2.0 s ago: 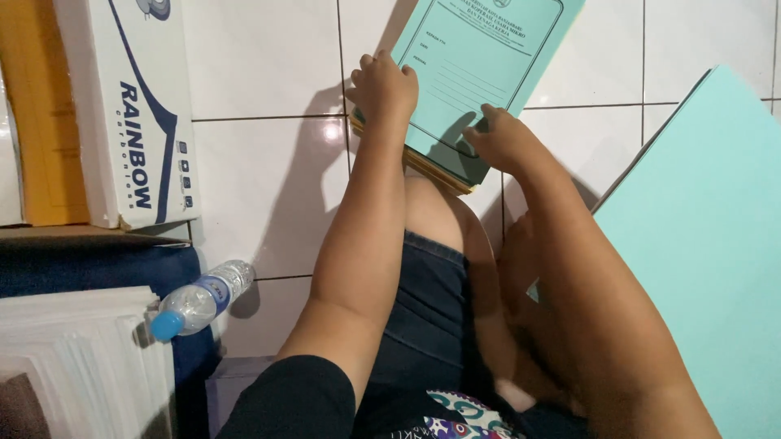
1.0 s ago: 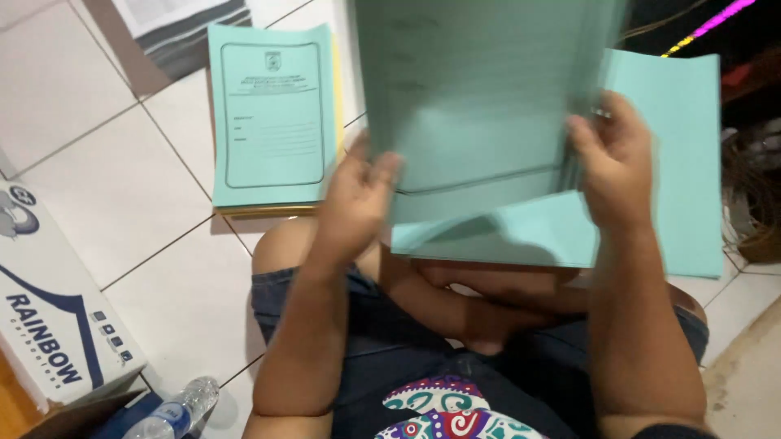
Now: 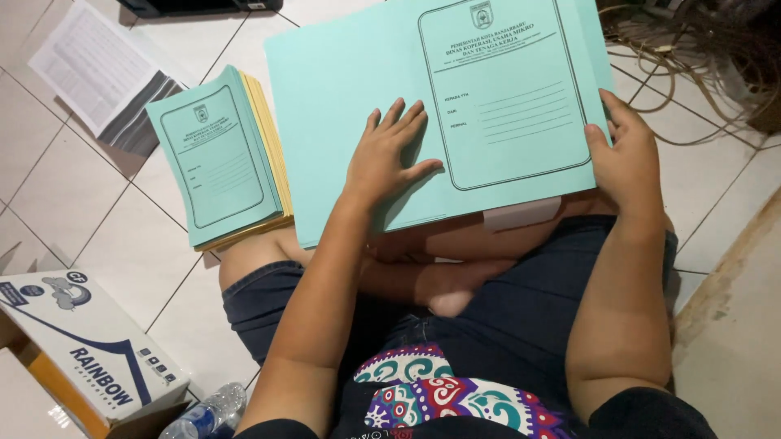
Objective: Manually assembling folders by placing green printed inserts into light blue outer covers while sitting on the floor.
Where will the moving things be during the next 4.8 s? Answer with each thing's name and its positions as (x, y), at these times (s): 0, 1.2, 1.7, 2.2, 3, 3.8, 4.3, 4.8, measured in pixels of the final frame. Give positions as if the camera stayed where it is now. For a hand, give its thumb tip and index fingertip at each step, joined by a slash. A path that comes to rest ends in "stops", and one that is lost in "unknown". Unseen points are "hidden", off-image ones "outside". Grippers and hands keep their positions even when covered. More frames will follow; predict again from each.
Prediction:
green printed paper folder: (506, 90) (494, 90) (493, 91) (491, 92) (410, 121) (419, 118) (428, 116) (420, 101)
left hand: (443, 167)/(427, 112) (435, 173)/(421, 122) (436, 175)/(420, 123) (434, 175)/(420, 125) (284, 138)/(310, 120) (402, 122)/(396, 86) (386, 119)/(375, 83) (408, 102)/(406, 72)
right hand: (593, 134)/(603, 94) (590, 127)/(599, 99) (597, 125)/(591, 114) (608, 131)/(574, 91) (404, 201)/(412, 154) (411, 165)/(403, 122) (386, 54)/(385, 16) (416, 126)/(419, 87)

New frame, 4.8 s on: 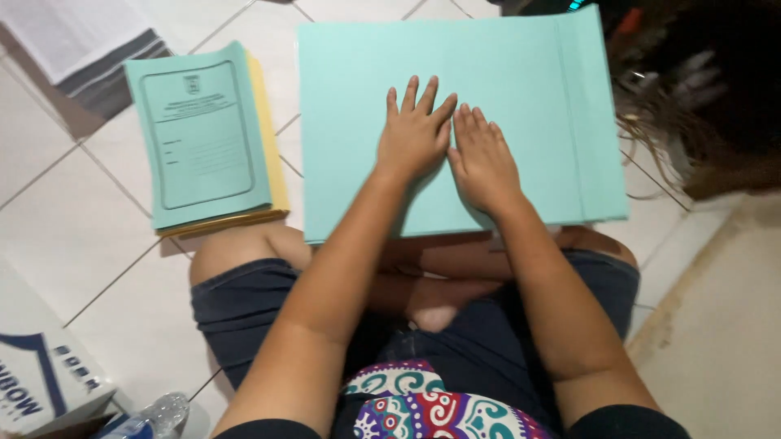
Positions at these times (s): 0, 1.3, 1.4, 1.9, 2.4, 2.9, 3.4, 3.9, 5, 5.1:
green printed paper folder: (458, 124) (443, 122) (443, 118) (430, 128) (433, 136) (459, 129) (450, 132) (456, 131) (450, 128) (458, 126)
left hand: (446, 123)/(448, 95) (445, 106)/(438, 73) (445, 105)/(438, 73) (439, 108)/(432, 77) (443, 104)/(436, 79) (464, 186)/(458, 152) (447, 64)/(440, 35) (422, 123)/(409, 88) (424, 131)/(405, 93) (450, 156)/(439, 116)
right hand: (452, 147)/(459, 112) (563, 132)/(581, 100) (564, 149)/(583, 115) (544, 60)/(558, 29) (544, 80)/(561, 52) (554, 118)/(575, 88) (553, 119)/(574, 85) (554, 118)/(578, 83) (559, 115)/(581, 81) (559, 130)/(582, 99)

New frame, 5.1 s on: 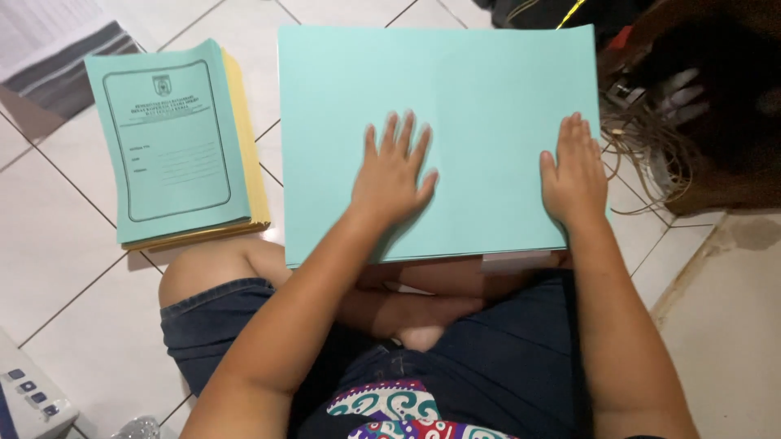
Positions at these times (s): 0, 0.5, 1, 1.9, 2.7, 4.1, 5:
green printed paper folder: (442, 141) (454, 146) (447, 147) (452, 150) (454, 149) (463, 153) (439, 153)
left hand: (433, 174)/(423, 131) (449, 158)/(441, 122) (446, 63)/(433, 39) (411, 181)/(412, 145) (408, 183)/(403, 140) (439, 200)/(428, 162) (374, 194)/(365, 165)
right hand: (544, 151)/(568, 119) (547, 148)/(568, 120) (551, 148)/(570, 121) (461, 190)/(478, 145) (464, 72)/(484, 42) (448, 179)/(447, 143) (415, 187)/(436, 150)

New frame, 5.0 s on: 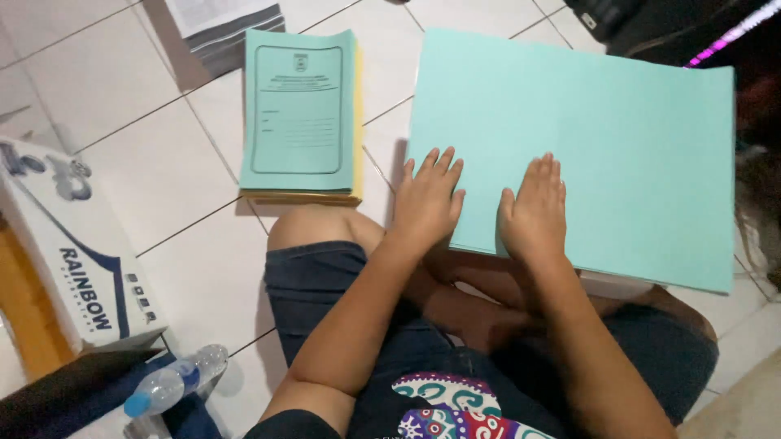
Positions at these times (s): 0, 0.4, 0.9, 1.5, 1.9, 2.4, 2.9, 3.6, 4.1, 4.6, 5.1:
green printed paper folder: (299, 111) (299, 111) (290, 131) (285, 126) (297, 122) (328, 30) (657, 114) (641, 153) (631, 162) (633, 167) (632, 169)
left hand: (461, 190)/(457, 163) (248, 154)/(239, 147) (256, 157)/(242, 163) (244, 157)/(237, 163) (253, 158)/(240, 160) (245, 132)/(243, 131) (563, 170)/(568, 140) (548, 190)/(557, 160) (555, 221)/(555, 165) (551, 232)/(558, 169) (552, 235)/(556, 170)
right hand: (502, 191)/(528, 161) (303, 194)/(321, 169) (316, 181)/(341, 157) (319, 201)/(323, 172) (336, 193)/(340, 174) (395, 139)/(424, 83) (682, 207)/(716, 182) (688, 224)/(717, 198) (687, 236)/(707, 205) (687, 241)/(707, 210) (681, 243)/(697, 213)

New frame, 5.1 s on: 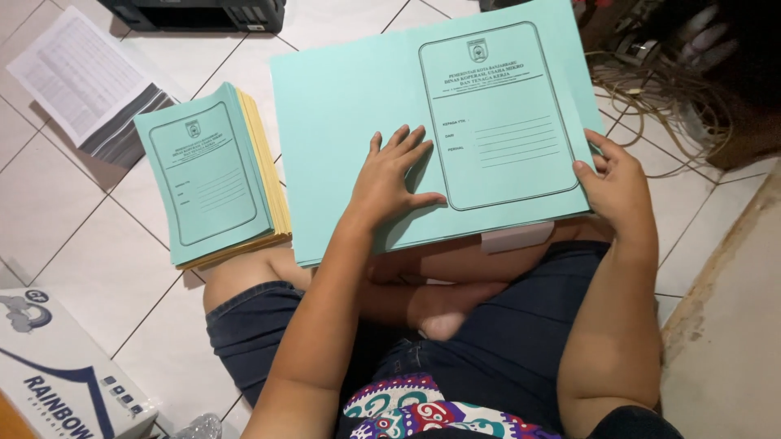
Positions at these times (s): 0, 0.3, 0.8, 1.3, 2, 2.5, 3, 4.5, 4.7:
green printed paper folder: (503, 117) (502, 120) (501, 120) (503, 115) (442, 144) (441, 140) (430, 136) stops
left hand: (447, 208)/(431, 144) (448, 202)/(434, 143) (450, 201)/(434, 144) (449, 196)/(435, 145) (411, 177)/(418, 142) (338, 143)/(330, 108) (421, 126)/(423, 99) (385, 127)/(380, 98) (383, 126)/(378, 96)
right hand: (580, 170)/(586, 135) (582, 166)/(591, 139) (579, 160)/(589, 140) (600, 141)/(575, 127) (431, 200)/(423, 173) (450, 208)/(423, 176) (440, 202)/(425, 160) (406, 93)/(407, 57) (399, 73)/(399, 40)

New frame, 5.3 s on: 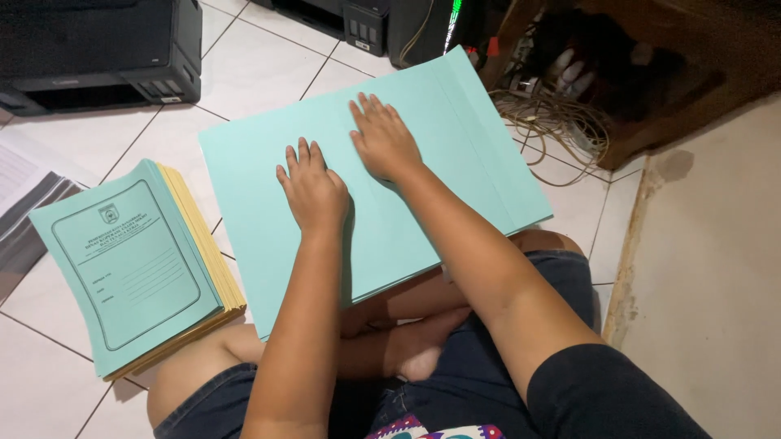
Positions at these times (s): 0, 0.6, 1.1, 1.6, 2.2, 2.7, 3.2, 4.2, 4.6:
left hand: (322, 174)/(315, 147) (353, 170)/(349, 144) (340, 174)/(335, 146) (338, 172)/(335, 146) (336, 168)/(338, 146) (332, 172)/(335, 150) (332, 170)/(336, 148) (332, 172)/(325, 148) (373, 184)/(367, 154)
right hand: (353, 132)/(352, 106) (394, 171)/(393, 140) (340, 148)/(331, 118) (363, 202)/(356, 167) (372, 227)/(371, 186) (369, 235)/(368, 195) (366, 223)/(365, 185) (378, 112)/(384, 79) (441, 173)/(462, 143)

